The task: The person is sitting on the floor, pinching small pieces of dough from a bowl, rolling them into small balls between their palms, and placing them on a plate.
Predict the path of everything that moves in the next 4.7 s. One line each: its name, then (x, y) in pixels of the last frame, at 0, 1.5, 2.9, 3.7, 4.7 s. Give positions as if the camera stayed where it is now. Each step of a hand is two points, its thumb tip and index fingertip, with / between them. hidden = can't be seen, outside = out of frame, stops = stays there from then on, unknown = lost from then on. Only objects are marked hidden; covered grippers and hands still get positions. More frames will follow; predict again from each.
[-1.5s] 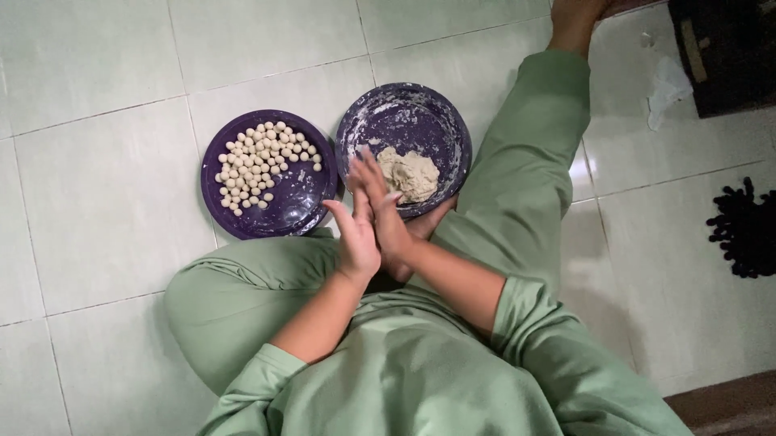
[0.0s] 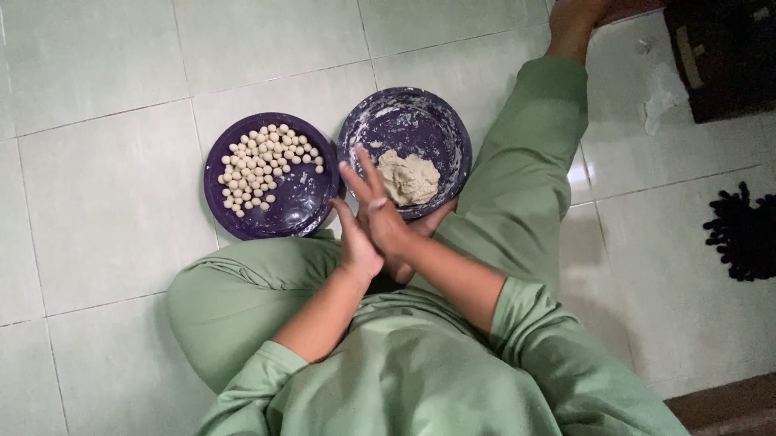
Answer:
left hand: (328, 199)/(366, 179) (286, 183)/(278, 178) (376, 224)/(374, 216) (377, 223)/(374, 214) (373, 217)/(371, 213)
right hand: (370, 202)/(341, 167) (406, 178)/(407, 155) (415, 166)/(411, 160) (424, 159)/(425, 157) (430, 165)/(423, 160)

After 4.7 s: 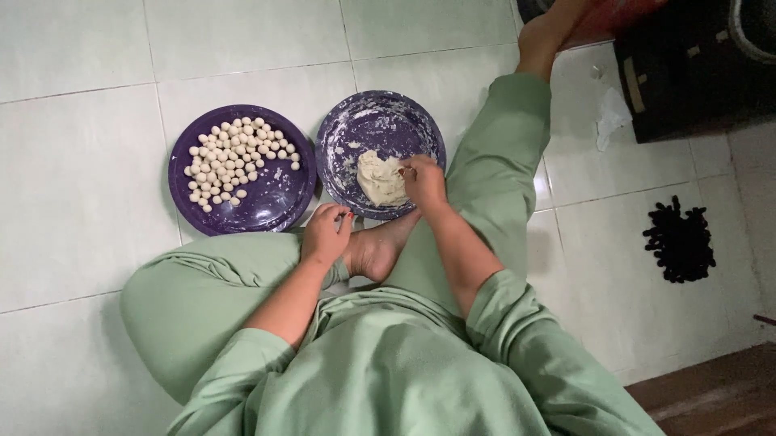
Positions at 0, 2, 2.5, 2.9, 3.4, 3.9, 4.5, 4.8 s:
left hand: (350, 217)/(348, 212) (310, 192)/(345, 168) (352, 200)/(349, 180) (332, 188)/(373, 182) (326, 196)/(355, 180) (323, 207)/(339, 175) (323, 212)/(348, 158) (317, 216)/(352, 170)
right hand: (407, 168)/(401, 163) (356, 194)/(326, 159) (366, 244)/(327, 178) (376, 212)/(337, 158) (381, 228)/(343, 162) (395, 222)/(355, 164) (385, 198)/(360, 159) (406, 196)/(366, 148)

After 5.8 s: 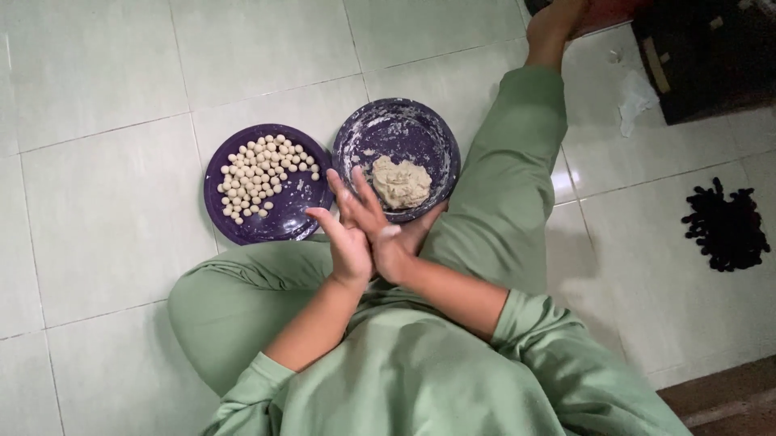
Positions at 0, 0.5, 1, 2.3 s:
left hand: (309, 212)/(339, 173) (318, 213)/(352, 175) (309, 197)/(359, 173) (275, 200)/(274, 190)
right hand: (395, 214)/(346, 167) (396, 212)/(348, 163) (375, 223)/(342, 175) (432, 167)/(422, 169)

